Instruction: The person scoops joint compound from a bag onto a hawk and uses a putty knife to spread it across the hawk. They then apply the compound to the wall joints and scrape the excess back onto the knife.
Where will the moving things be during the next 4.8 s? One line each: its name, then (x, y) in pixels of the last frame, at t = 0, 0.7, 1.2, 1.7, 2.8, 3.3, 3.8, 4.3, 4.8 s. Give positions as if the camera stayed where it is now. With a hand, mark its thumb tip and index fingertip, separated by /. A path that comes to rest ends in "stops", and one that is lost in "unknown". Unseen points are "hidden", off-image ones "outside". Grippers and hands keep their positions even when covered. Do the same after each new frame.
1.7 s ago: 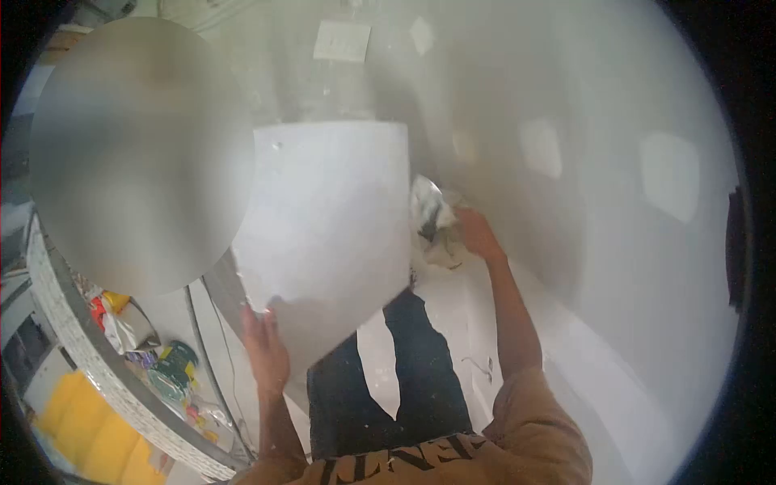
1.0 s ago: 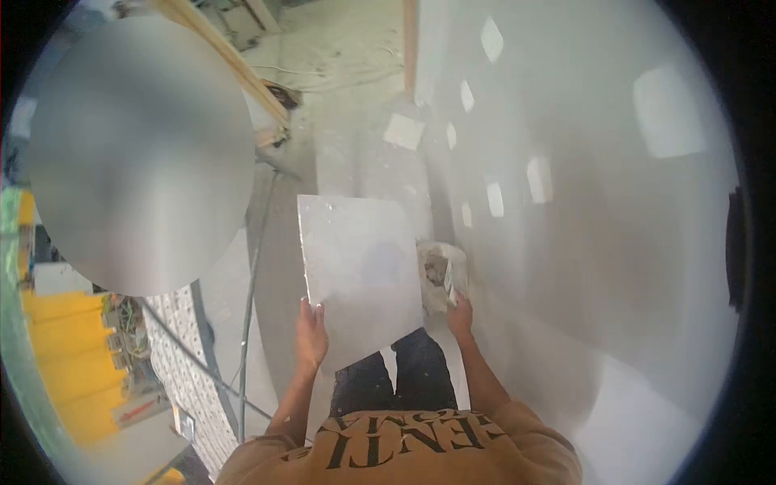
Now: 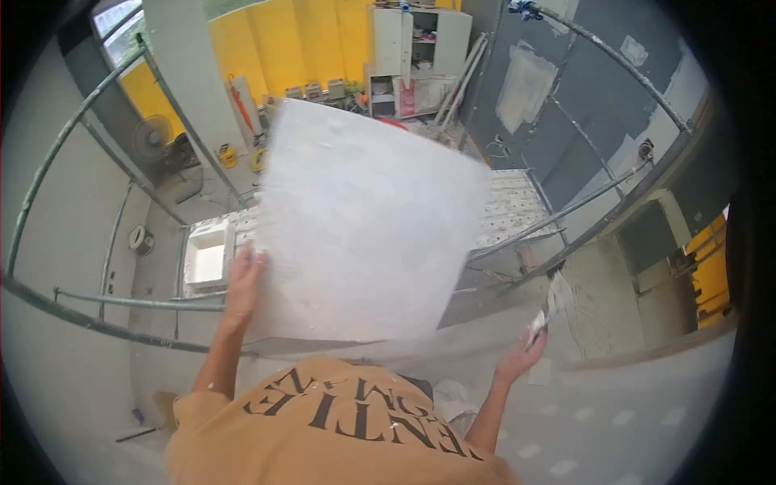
white square board: (366, 230) (389, 206) (400, 220) (400, 229) (223, 337) outside (184, 472) (114, 423) (83, 358)
metal putty knife: (552, 303) (429, 176) (425, 201) (427, 174) (353, 134) (236, 386) (194, 387) (156, 363) (216, 389)
left hand: (262, 250)/(256, 237) (340, 202)/(340, 202) (360, 245)/(337, 238) (360, 266)/(343, 279) (244, 468)/(237, 462) outside outside (112, 450)/(117, 452) (74, 370)/(76, 373)
right hand: (527, 330)/(541, 323) (453, 177)/(440, 170) (444, 198)/(434, 195) (430, 185)/(428, 176) (385, 147)/(366, 134) (263, 380)/(251, 374) (205, 389)/(198, 381) (161, 368)/(158, 359) (217, 396)/(219, 400)

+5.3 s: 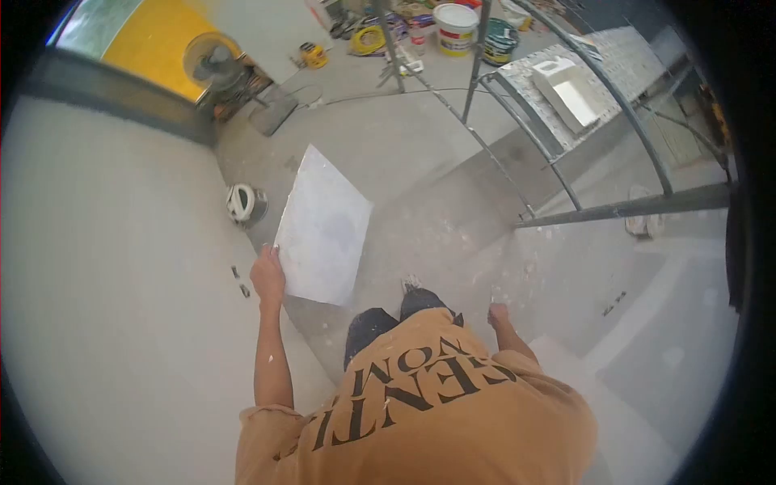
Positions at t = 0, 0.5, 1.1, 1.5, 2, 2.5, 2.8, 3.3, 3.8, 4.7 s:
white square board: (323, 230) (341, 152) (392, 178) (425, 160) (451, 174) stops
metal putty knife: (492, 301) (451, 271) (372, 248) (453, 242) (459, 237) (472, 232) (456, 241) (446, 214) (497, 238) (419, 253)
left hand: (275, 247)/(272, 251) (306, 153)/(302, 154) (357, 181)/(354, 181) (392, 149)/(390, 148) (429, 156)/(431, 152) stops
right hand: (493, 305)/(494, 308) (446, 274)/(455, 279) (358, 250)/(368, 253) (439, 256)/(449, 251) (448, 243)/(457, 241) (464, 235)/(469, 236) (449, 243)/(459, 244) (438, 207)/(442, 205) (499, 230)/(501, 227) (411, 256)/(415, 256)

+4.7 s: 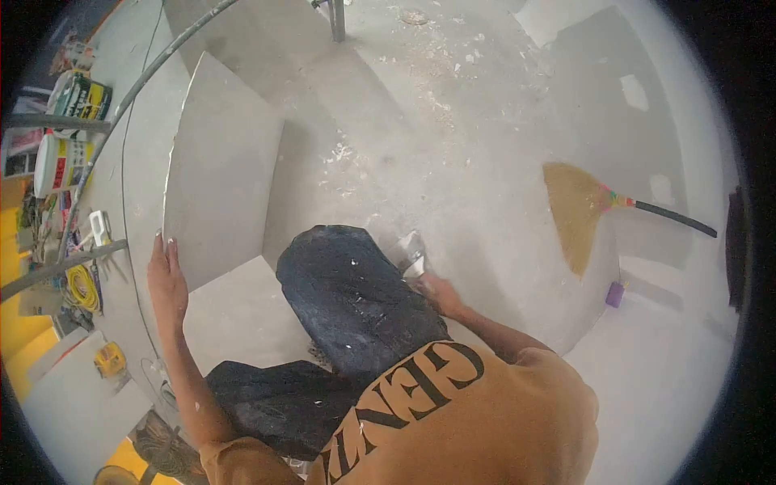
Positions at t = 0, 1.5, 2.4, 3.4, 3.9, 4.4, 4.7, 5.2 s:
white square board: (219, 172) (208, 198) (196, 194) (195, 190) (200, 181) (292, 175) stops
metal putty knife: (413, 257) (370, 198) (368, 187) (373, 187) (365, 172) (341, 189) (355, 155) (325, 174)
left hand: (169, 239)/(157, 231) (177, 243)/(169, 233) (174, 245)/(169, 230) (172, 244)/(167, 231) (157, 241)/(151, 233) (241, 233)/(218, 218) (245, 236)/(222, 224) (247, 238)/(223, 224)
right hand: (420, 276)/(418, 264) (382, 213)/(381, 203) (373, 198)/(375, 187) (370, 187)/(375, 179) (376, 181)/(378, 159) (364, 209)/(358, 195) (365, 181)/(366, 174) (352, 202)/(343, 175)

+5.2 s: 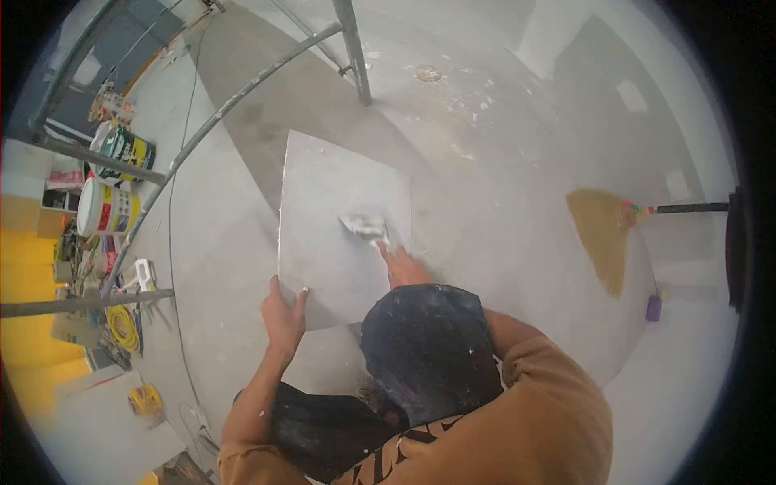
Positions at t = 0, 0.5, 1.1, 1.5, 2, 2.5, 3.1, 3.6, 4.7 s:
white square board: (343, 233) (343, 237) (343, 234) (343, 229) (347, 229) (331, 206) (290, 141) (316, 181) (317, 167)
metal putty knife: (370, 229) (320, 187) (323, 151) (318, 198) (385, 189) (403, 168) (397, 186) (437, 243) (453, 253)
left hand: (302, 287)/(279, 274) (301, 287)/(279, 277) (311, 285)/(289, 274) (309, 282)/(288, 273) (311, 281)/(291, 271) (274, 279)/(251, 270) (234, 218)/(207, 207) (246, 179)/(228, 180) (278, 194)/(285, 191)
right hand: (396, 254)/(386, 229) (354, 221)/(341, 193) (347, 190)/(341, 156) (353, 213)/(343, 188) (401, 220)/(397, 195) (414, 189)/(415, 170) (409, 211)/(410, 198) (444, 264)/(445, 250) (470, 272)/(469, 253)

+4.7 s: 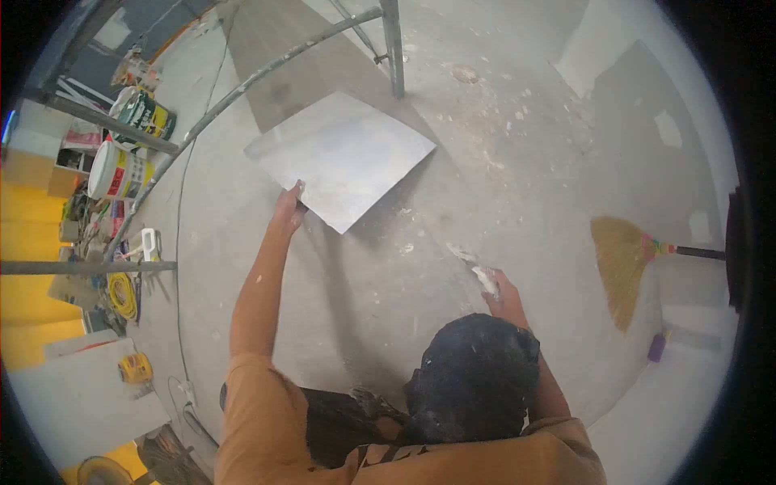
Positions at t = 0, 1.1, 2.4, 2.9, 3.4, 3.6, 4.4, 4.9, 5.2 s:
white square board: (341, 155) (322, 219) (350, 214) (360, 220) (315, 224) (320, 218) (338, 224) (329, 217) (333, 214)
metal putty knife: (473, 267) (346, 282) (318, 146) (336, 120) (374, 275) (336, 288) (378, 274) (364, 238) (369, 216)
left hand: (296, 178)/(304, 177) (256, 214)/(255, 209) (313, 196)/(297, 184) (328, 207)/(309, 183) (287, 211)/(273, 184) (295, 209)/(281, 182) (331, 203)/(316, 174) (315, 200)/(303, 173) (321, 198)/(308, 168)
right hand: (488, 289)/(490, 269) (376, 299)/(356, 286) (343, 186)/(336, 160) (359, 146)/(354, 130) (397, 272)/(393, 276) (347, 295)/(354, 305) (383, 271)/(387, 279) (376, 235)/(382, 244) (372, 213)/(381, 217)

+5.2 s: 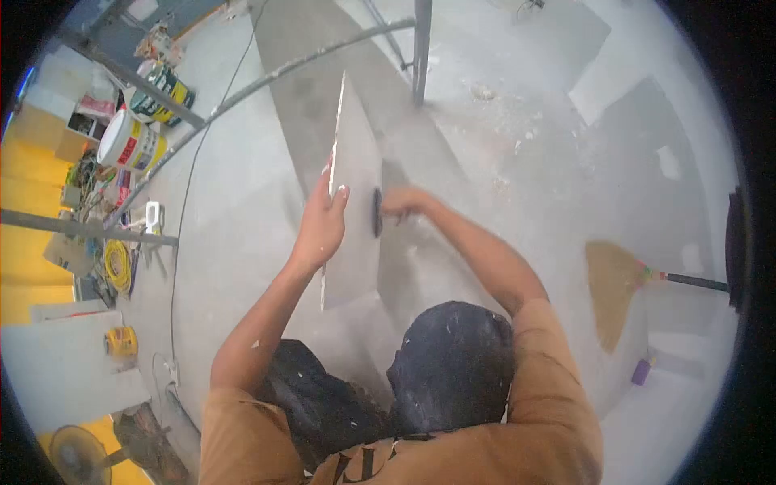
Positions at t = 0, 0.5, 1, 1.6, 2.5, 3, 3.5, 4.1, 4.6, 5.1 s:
white square board: (354, 200) (347, 197) (286, 236) (289, 386) outside (190, 460) (196, 449) (212, 446) (200, 452) outside
metal putty knife: (380, 211) (421, 168) (423, 251) (490, 260) (408, 426) (253, 427) (315, 386) (282, 407) (389, 351) outside
left hand: (346, 183)/(335, 155) (334, 191)/(320, 169) (243, 258)/(243, 255) outside/(266, 470) outside outside (208, 483)/(211, 482) (222, 484)/(222, 480) outside/(210, 484) outside
right hand: (383, 208)/(390, 214) (425, 174)/(423, 178) (425, 263)/(423, 249) (498, 282)/(490, 261) (423, 450)/(422, 434) (265, 435)/(261, 427) (319, 389)/(325, 385) (294, 411)/(294, 407) (421, 364)/(402, 348) outside

